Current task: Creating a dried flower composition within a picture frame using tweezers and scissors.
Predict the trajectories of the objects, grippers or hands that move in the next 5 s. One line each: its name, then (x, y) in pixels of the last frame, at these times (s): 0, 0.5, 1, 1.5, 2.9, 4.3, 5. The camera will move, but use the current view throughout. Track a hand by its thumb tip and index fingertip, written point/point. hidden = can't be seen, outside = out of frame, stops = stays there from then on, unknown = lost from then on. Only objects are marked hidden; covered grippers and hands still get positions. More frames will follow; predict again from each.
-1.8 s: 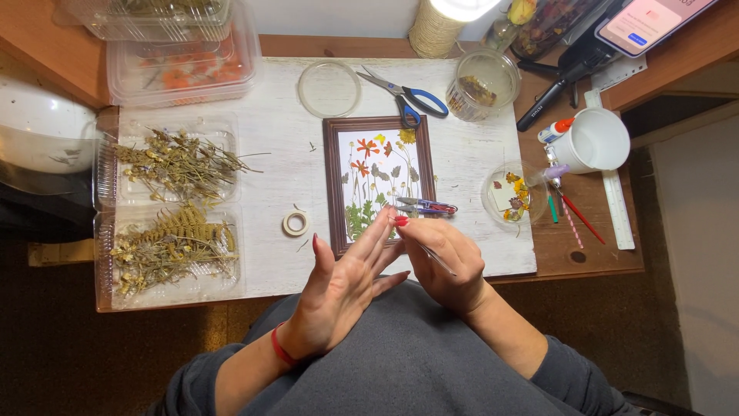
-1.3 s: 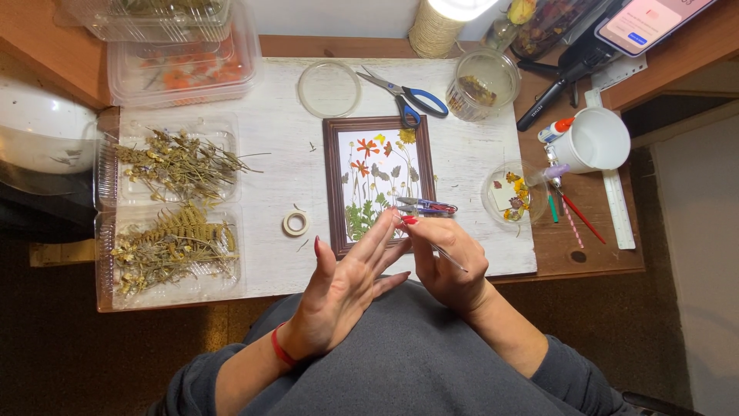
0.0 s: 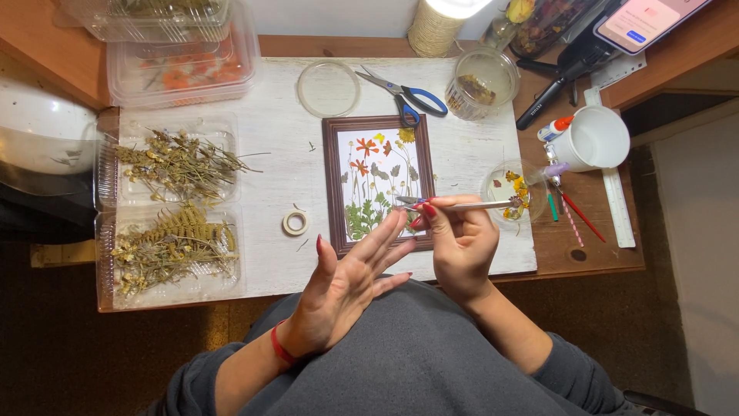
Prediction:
metal tweezers: (464, 206) (481, 183) (455, 198) (444, 200) (435, 210) (431, 218) (503, 213)
left hand: (318, 242)/(395, 214) (376, 251)/(382, 225) (396, 235)/(404, 217) (403, 259)/(417, 238) (415, 273)/(424, 236) stops
right hand: (429, 211)/(432, 202) (459, 197)/(462, 188) (443, 213)/(456, 206) (437, 214)/(450, 204) (432, 217)/(444, 210) (436, 222)/(437, 216) (490, 222)/(501, 224)

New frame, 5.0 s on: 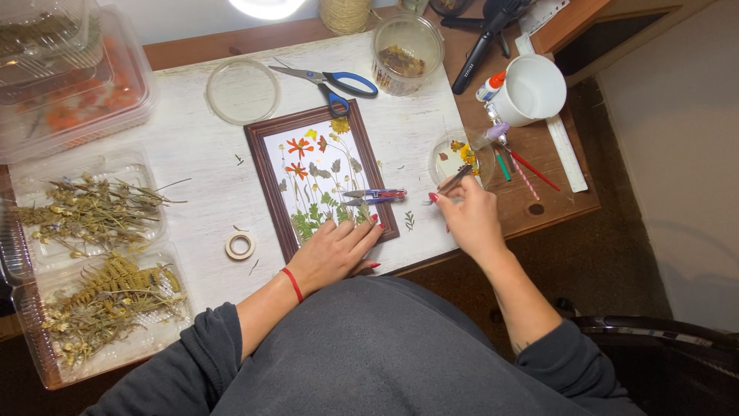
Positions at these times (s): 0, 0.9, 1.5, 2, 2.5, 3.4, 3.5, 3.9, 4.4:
metal tweezers: (449, 185) (443, 198) (405, 192) (412, 188) (404, 188) (396, 192) stops
small green leaf sprig: (409, 220) (411, 217) (369, 216) stops
right hand: (438, 197)/(449, 196) (427, 207)/(435, 207) (398, 200)/(402, 198) (400, 198)/(406, 196) (396, 200)/(401, 197) (388, 201)/(395, 199) stops

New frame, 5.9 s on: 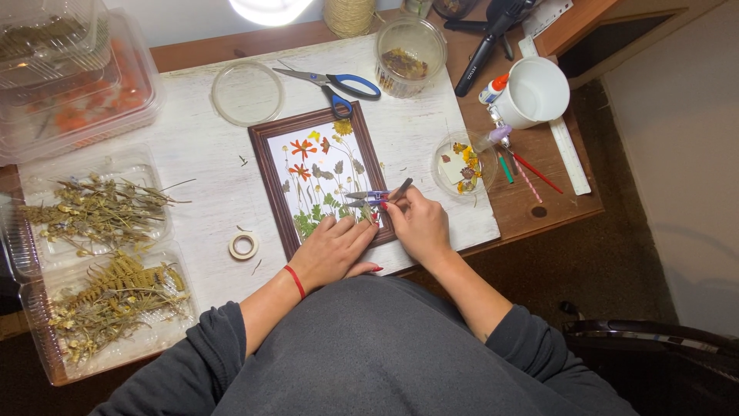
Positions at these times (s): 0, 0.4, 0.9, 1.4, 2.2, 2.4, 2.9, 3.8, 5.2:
metal tweezers: (395, 195) (401, 195) (397, 222) (381, 224) (382, 224) (381, 226) (380, 225) (398, 217) (404, 190)
left hand: (376, 268)/(370, 225) (376, 269)/(371, 226) (370, 267)/(367, 238) (350, 270)/(345, 245) (344, 266)/(339, 247) (340, 265)/(335, 248) (339, 264)/(334, 250) (338, 265)/(336, 242) (356, 228)/(357, 228)
right hand: (389, 204)/(394, 201) (391, 205)/(398, 199) (397, 234)/(387, 214) (382, 237)/(379, 212) (385, 236)/(382, 220) (383, 238)/(379, 214) (383, 238)/(379, 217) (396, 229)/(388, 215) (393, 208)/(397, 187)

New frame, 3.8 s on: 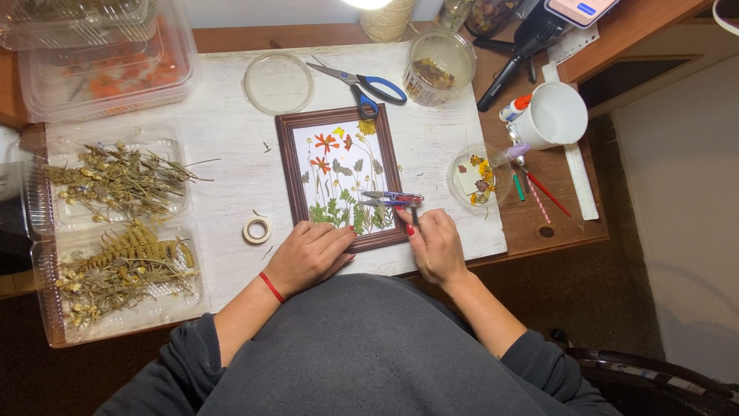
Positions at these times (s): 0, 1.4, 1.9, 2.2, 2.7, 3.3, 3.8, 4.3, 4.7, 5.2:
metal tweezers: (415, 217) (424, 191) (419, 193) (417, 193) (418, 195) (436, 209) (480, 239) (475, 235) (480, 236) (416, 196)
purple and red thread snips: (393, 199) (394, 198) (394, 196) (393, 196) (393, 197) (407, 210) (450, 230) (451, 217) (448, 219) (453, 224)
left hand: (351, 256)/(352, 234) (373, 223)/(374, 222) (372, 219)/(370, 218) (376, 220)/(384, 215) (376, 217)/(381, 214) (379, 213)/(380, 209) (380, 219)/(385, 217) (365, 237)/(359, 231) (366, 244)/(362, 228) (370, 253)/(366, 228)
right hand: (411, 228)/(404, 214) (411, 207)/(417, 188) (409, 207)/(413, 188) (407, 204)/(409, 188) (409, 204)/(410, 189) (426, 217)/(425, 202) (464, 242)/(463, 228) (461, 231)/(468, 219) (464, 230)/(470, 228) (420, 186)/(410, 192)

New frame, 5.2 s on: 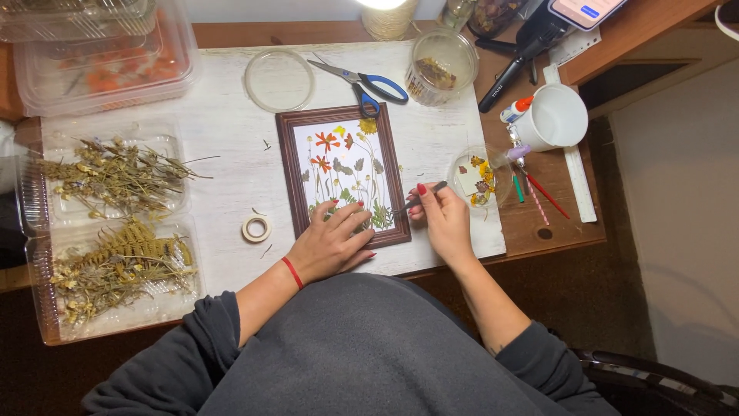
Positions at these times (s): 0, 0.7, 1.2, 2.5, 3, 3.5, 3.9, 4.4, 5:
left hand: (373, 255)/(369, 230) (375, 260)/(371, 229) (375, 260)/(371, 230) (373, 261)/(365, 232) (361, 235)/(359, 225) (382, 228)/(381, 216) (381, 224)/(380, 219) (379, 219)/(376, 215) (372, 223)/(369, 216)
right hand: (424, 189)/(413, 195) (405, 200)/(407, 191) (406, 200)/(409, 192) (400, 203)/(401, 190) (402, 201)/(403, 192) (404, 202)/(405, 193) (406, 203)/(409, 193) stops

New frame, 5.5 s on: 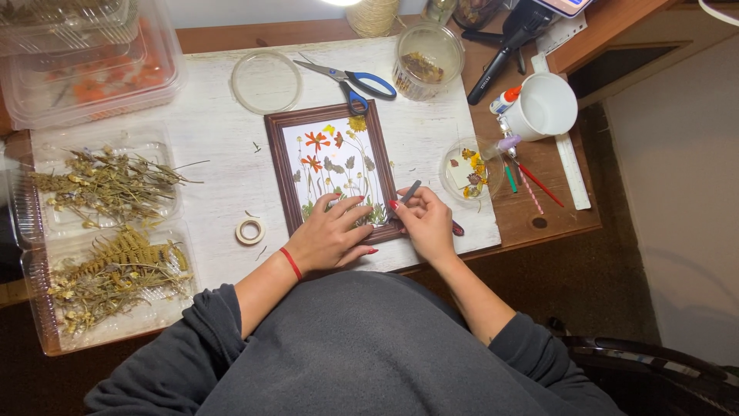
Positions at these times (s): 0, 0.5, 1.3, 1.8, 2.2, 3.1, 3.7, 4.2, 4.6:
metal tweezers: (404, 198) (436, 209) (452, 218) (449, 216) (454, 224) stops
roll of white tape: (249, 231) (251, 231) (253, 231) (315, 248) (352, 301) (340, 273) (337, 278) stops
left hand: (373, 251)/(368, 227) (296, 234)/(291, 225) (258, 245)/(248, 237) (299, 265)/(303, 259) (338, 311)/(340, 307) (342, 293)/(347, 281) (346, 298)/(351, 256) stops
right hand: (397, 205)/(399, 194) (429, 214)/(428, 204) (455, 224)/(459, 216) (455, 222)/(455, 210) (405, 258)/(400, 249) (366, 273)/(355, 257) (359, 280)/(352, 269) stops

